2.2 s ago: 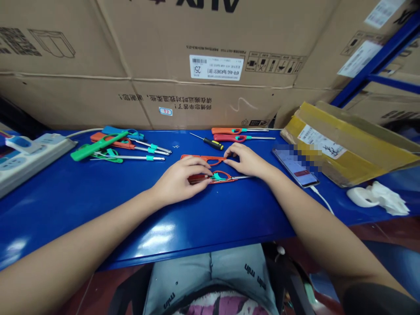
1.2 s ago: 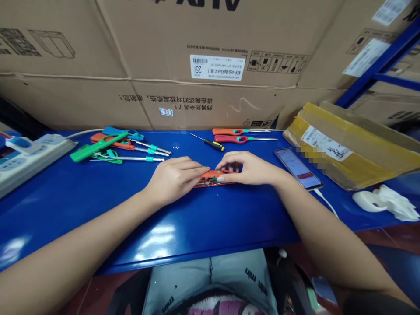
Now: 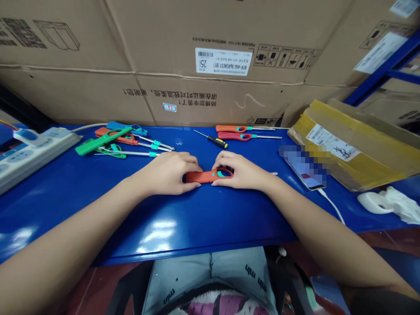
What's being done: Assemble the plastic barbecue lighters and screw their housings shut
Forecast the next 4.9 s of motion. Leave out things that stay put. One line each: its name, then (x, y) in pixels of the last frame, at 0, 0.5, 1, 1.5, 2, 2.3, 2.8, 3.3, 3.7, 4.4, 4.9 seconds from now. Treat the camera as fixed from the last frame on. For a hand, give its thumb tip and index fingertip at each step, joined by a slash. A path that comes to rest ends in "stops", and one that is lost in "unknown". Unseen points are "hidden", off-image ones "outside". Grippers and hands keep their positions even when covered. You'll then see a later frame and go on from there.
left hand: (198, 183)/(201, 175) (199, 183)/(202, 177) (196, 184)/(200, 179) (196, 184)/(200, 178) (196, 182)/(199, 178) (195, 183)/(198, 178) (196, 183)/(197, 178) (194, 183)/(195, 179) (194, 183)/(191, 181) (200, 180)/(200, 178) (196, 181)/(193, 189)
right hand: (213, 184)/(214, 174) (215, 183)/(215, 173) (217, 185)/(213, 171) (235, 178)/(232, 176) (235, 176)/(231, 174) (234, 173)/(230, 174) (232, 173)/(229, 174) (230, 173)/(228, 175) (232, 175)/(230, 173) (219, 173)/(210, 168) (219, 175)/(217, 173)

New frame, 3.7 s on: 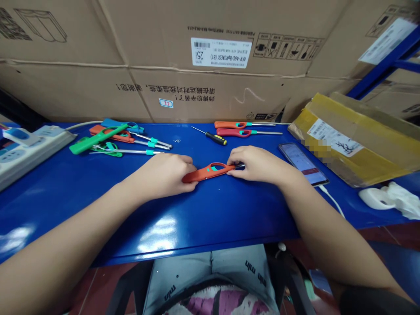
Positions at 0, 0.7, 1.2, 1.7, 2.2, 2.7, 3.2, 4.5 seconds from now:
orange lighter housing cover: (207, 171) (207, 168) (207, 171) (207, 173) (207, 169) (208, 168) (206, 159) (203, 157)
left hand: (192, 182)/(189, 180) (198, 178)/(199, 176) (194, 179)/(191, 188) (200, 181)/(192, 188) (198, 177)/(199, 170) (199, 176)/(200, 168) (201, 171)/(195, 162) (197, 167)/(193, 160)
right hand: (231, 172)/(229, 170) (217, 171)/(208, 166) (218, 173)/(216, 170) (218, 176)/(217, 173) (222, 174)/(223, 173) (227, 173)/(227, 169) (230, 172)/(230, 165) (220, 170)/(217, 156)

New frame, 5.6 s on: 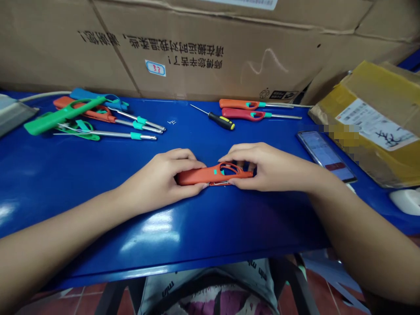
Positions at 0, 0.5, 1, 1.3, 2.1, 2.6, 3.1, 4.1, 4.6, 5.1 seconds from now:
orange lighter housing cover: (212, 174) (210, 173) (207, 173) (208, 177) (207, 174) (208, 175) (209, 175) (211, 155) (211, 162) (210, 153)
orange lighter body with metal nozzle: (219, 182) (217, 181) (215, 182) (216, 181) (215, 177) (216, 178) (216, 177) (218, 157) (218, 165) (217, 155)
left hand: (204, 185)/(209, 172) (203, 184)/(208, 172) (197, 183)/(202, 173) (196, 186)/(202, 176) (197, 185)/(201, 175) (197, 185)/(200, 175) (200, 185)/(196, 175) (197, 167)/(195, 164) (206, 172)/(207, 164) (200, 163)/(201, 155)
right hand: (233, 181)/(218, 168) (231, 180)/(219, 171) (232, 180)/(218, 170) (233, 183)/(220, 172) (232, 173)/(215, 168) (234, 177)/(219, 171) (229, 183)/(216, 168) (236, 158)/(233, 155) (223, 168)/(221, 161) (227, 158)/(226, 157)

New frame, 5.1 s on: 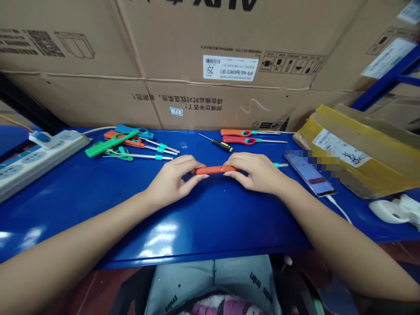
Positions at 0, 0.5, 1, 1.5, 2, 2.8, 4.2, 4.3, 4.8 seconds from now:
orange lighter housing cover: (214, 169) (216, 167) (215, 173) (214, 165) (211, 165) (217, 176) (218, 181) (216, 184) (214, 184)
left hand: (207, 176)/(208, 170) (210, 168)/(211, 163) (208, 181)/(214, 170) (198, 173)/(204, 164) (197, 172)/(202, 165) (207, 180)/(213, 173) (211, 187)/(218, 171) (210, 188)/(217, 173) (210, 187)/(214, 176)
right hand: (226, 173)/(226, 172) (225, 174)/(217, 161) (225, 178)/(218, 172) (235, 169)/(230, 167) (236, 167)/(235, 169) (226, 181)/(225, 174) (220, 185)/(227, 183) (219, 187)/(224, 184) (217, 180)/(214, 175)

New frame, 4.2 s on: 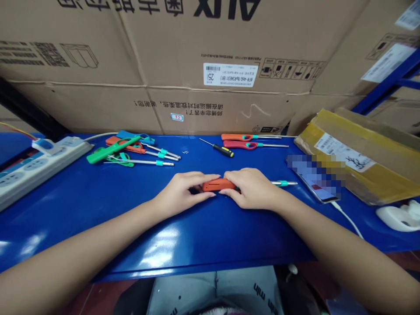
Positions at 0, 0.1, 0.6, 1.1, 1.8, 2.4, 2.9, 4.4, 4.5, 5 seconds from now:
orange lighter housing cover: (219, 188) (217, 191) (214, 191) (218, 195) (217, 200) stops
orange lighter body with metal nozzle: (223, 184) (222, 186) (220, 185) (219, 194) (217, 199) stops
small silver screw: hidden hidden hidden hidden hidden (192, 151) (193, 151) (203, 179) (203, 180) (202, 186)
left hand: (212, 194)/(219, 178) (211, 195)/(218, 180) (211, 194)/(214, 183) (212, 199)/(212, 186) (215, 205)/(215, 191) (216, 207)/(215, 191) (213, 197)/(212, 183) (204, 181)/(207, 182) (203, 181)/(207, 186) (209, 187)/(204, 196)
right hand: (221, 191)/(228, 190) (220, 194)/(226, 191) (218, 187)/(215, 182) (191, 157)/(186, 154) (188, 153)/(187, 155) (192, 154)/(191, 151) (194, 151)/(195, 154) (206, 178)/(208, 181) (206, 181)/(208, 183) (206, 188)/(207, 190)

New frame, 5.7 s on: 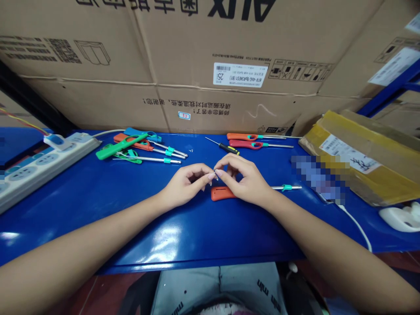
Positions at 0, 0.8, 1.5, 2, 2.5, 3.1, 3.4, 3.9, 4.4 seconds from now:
small silver screw: (215, 173) (214, 174) (216, 174) (214, 176) (216, 177) (213, 188) stops
left hand: (218, 176)/(214, 181) (218, 177)/(214, 181) (217, 178)/(216, 179) (216, 178)/(214, 180) (216, 180)/(215, 181) (211, 201)/(210, 192) (211, 201)/(211, 192) (214, 200)/(215, 192) (215, 200)/(215, 193)
right hand: (218, 173)/(216, 174) (215, 175)/(217, 178) (217, 173)/(218, 176) (214, 176)/(216, 175) (215, 176)/(216, 178) (216, 187)/(215, 191) (217, 189)/(216, 194) stops

